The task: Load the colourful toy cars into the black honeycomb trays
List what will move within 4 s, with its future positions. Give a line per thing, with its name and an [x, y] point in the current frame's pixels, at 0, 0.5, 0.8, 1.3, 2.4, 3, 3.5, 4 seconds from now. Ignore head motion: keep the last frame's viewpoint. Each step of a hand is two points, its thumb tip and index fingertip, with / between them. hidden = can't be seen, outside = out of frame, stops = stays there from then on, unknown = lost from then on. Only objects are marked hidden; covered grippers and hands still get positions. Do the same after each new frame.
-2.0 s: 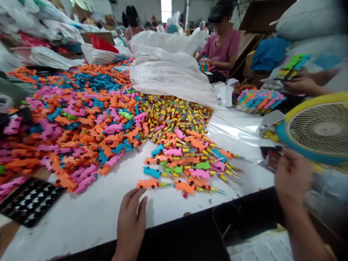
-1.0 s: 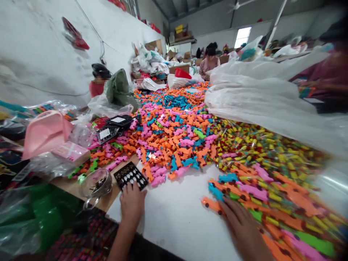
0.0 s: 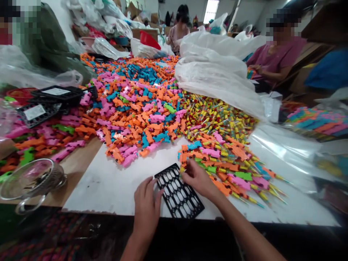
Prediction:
orange toy car: [182, 158] [156, 165] [158, 161] stops
blue toy car: [185, 161] [185, 161] [184, 158] [177, 153] [167, 158] stops
pink toy car: [210, 152] [210, 152] [210, 152] [210, 152] [190, 148] [172, 160] [172, 155] [172, 155]
orange toy car: hidden hidden hidden hidden hidden hidden [189, 148] [178, 155]
left hand: [161, 190]/[157, 180] [160, 182]/[157, 172] [160, 182]/[158, 172] [161, 171]/[161, 174] [162, 172]/[162, 172] [162, 171]/[162, 170] stops
right hand: [181, 173]/[183, 169] [161, 173]/[158, 171] [187, 167]/[184, 164] [170, 166]/[172, 165] [183, 163]/[184, 162] [174, 168]/[174, 165] [181, 160]/[184, 161] [176, 166]/[175, 167]

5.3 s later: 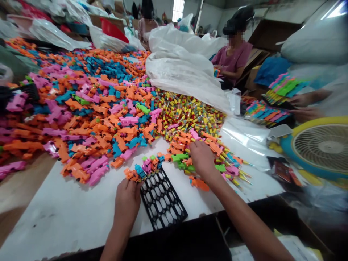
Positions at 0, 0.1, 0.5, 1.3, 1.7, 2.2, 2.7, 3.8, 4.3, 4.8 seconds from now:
orange toy car: [178, 146] [178, 146] [169, 151] [164, 154] [164, 154] [164, 154] [164, 154] hidden hidden hidden
orange toy car: hidden hidden hidden [181, 137] [152, 173] [138, 182] stops
orange toy car: hidden hidden hidden hidden hidden [189, 169] [183, 160] [145, 176] stops
pink toy car: hidden hidden hidden hidden hidden hidden [175, 147] [175, 147] [168, 159] [150, 170]
left hand: [140, 181]/[140, 180] [140, 181]/[140, 179] [141, 181]/[140, 180] [139, 179]/[140, 179] [139, 179]/[140, 179] [134, 185]/[137, 180] [144, 188]/[144, 188] [151, 185]/[146, 182] stops
right hand: [192, 150]/[189, 151] [191, 151]/[188, 152] [164, 163]/[168, 163] [187, 147]/[186, 147] [149, 186]/[148, 185] [188, 166]/[180, 162] [177, 172]/[180, 169] [189, 156]/[189, 155] [160, 177]/[160, 175] [162, 178]/[153, 175]

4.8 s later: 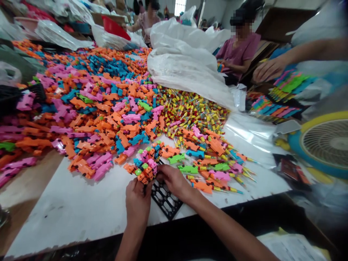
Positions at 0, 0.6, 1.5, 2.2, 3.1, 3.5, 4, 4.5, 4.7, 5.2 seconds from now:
black honeycomb tray: [165, 196] [163, 192] [161, 198] [163, 193] [161, 189] [161, 190] [156, 187] [147, 194] stops
green toy car: [176, 159] [176, 159] [176, 159] [176, 159] [176, 159] [176, 159] [176, 159] [176, 159] [180, 164] [186, 173]
left hand: [152, 179]/[149, 177] [146, 182]/[143, 180] [146, 183]/[143, 180] [146, 183]/[143, 181] [145, 181]/[143, 180] [141, 193]/[134, 190] [170, 196]/[164, 179] [169, 171]/[173, 163] [169, 167]/[172, 162] [174, 175]/[163, 165]
right hand: [164, 174]/[155, 170] [182, 153]/[181, 155] [159, 176]/[153, 171] [171, 161]/[171, 160] [170, 163]/[163, 161] [189, 164]/[188, 162] [174, 143]/[173, 139] [173, 146]/[172, 148] [177, 144]/[174, 143] [181, 178]/[179, 177]

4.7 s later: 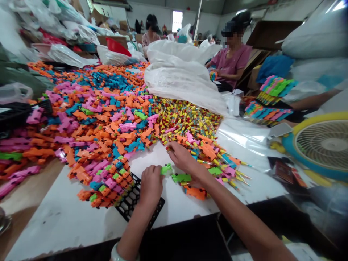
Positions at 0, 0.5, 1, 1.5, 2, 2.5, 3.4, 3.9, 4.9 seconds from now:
black honeycomb tray: [137, 202] [137, 202] [137, 202] [137, 202] [137, 202] [137, 202] [138, 199] [139, 196] [141, 190]
green toy car: [166, 170] [163, 177] [162, 187] [160, 191] [161, 197] [152, 172] [131, 158] stops
orange toy car: hidden hidden hidden hidden hidden hidden [190, 191] [190, 191] [166, 182]
left hand: [162, 174]/[165, 169] [164, 182]/[155, 172] [163, 194]/[165, 190] [161, 194]/[161, 193] [161, 197]/[163, 200] [133, 209]/[130, 187] [131, 165]/[128, 152] unknown
right hand: [169, 152]/[166, 150] [172, 184]/[169, 184] [174, 188]/[170, 187] [175, 192]/[166, 192] [168, 200]/[173, 200] [164, 176]/[162, 176] [178, 174]/[171, 174] [213, 199]/[212, 202] [171, 191]/[172, 187]

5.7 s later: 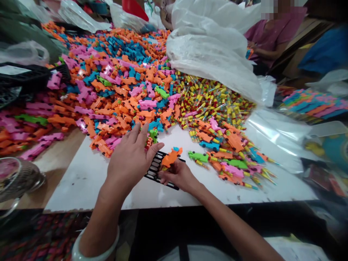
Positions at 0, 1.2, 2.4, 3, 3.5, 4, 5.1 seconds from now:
black honeycomb tray: [157, 170] [163, 169] [171, 166] [168, 170] [169, 174] [168, 179] [171, 175]
green toy car: [198, 157] [184, 151] [169, 170] stops
orange toy car: [171, 157] [163, 178] stops
blue toy car: [210, 146] [210, 146] [210, 146] [210, 146] [210, 146] [167, 155] [163, 167]
left hand: [161, 144]/[146, 124] [160, 142]/[147, 124] [155, 144]/[154, 133] [146, 151]/[150, 136] [160, 144]/[152, 125] [166, 147]/[158, 130] [169, 148]/[162, 128]
right hand: [156, 175]/[160, 172] [171, 166]/[173, 163] [196, 175]/[196, 158] [197, 153]/[199, 140] [207, 137]/[203, 138] [163, 171]/[164, 170] [169, 148]/[171, 146]

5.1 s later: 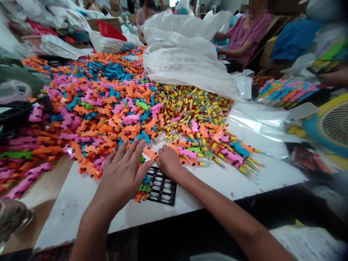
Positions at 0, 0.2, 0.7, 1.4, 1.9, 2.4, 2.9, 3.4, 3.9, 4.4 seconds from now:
orange toy car: [151, 154] [157, 150] [150, 165] [149, 171] hidden hidden hidden hidden hidden hidden
pink toy car: [188, 153] [188, 153] [188, 153] [188, 153] [157, 151] hidden hidden hidden hidden hidden
orange toy car: hidden hidden hidden hidden [178, 158] [178, 158] [175, 150] [154, 159] hidden hidden
left hand: [151, 160]/[144, 141] [152, 161]/[144, 141] [151, 161]/[144, 141] [149, 155]/[143, 141] [149, 157]/[148, 142] [152, 160]/[153, 146] [150, 160]/[151, 147] [150, 160]/[151, 142] [149, 160]/[151, 146] [153, 156]/[152, 139]
right hand: [159, 157]/[161, 155] [161, 162]/[161, 159] [155, 176]/[153, 176] [202, 155]/[202, 156] [156, 168]/[156, 167] unknown

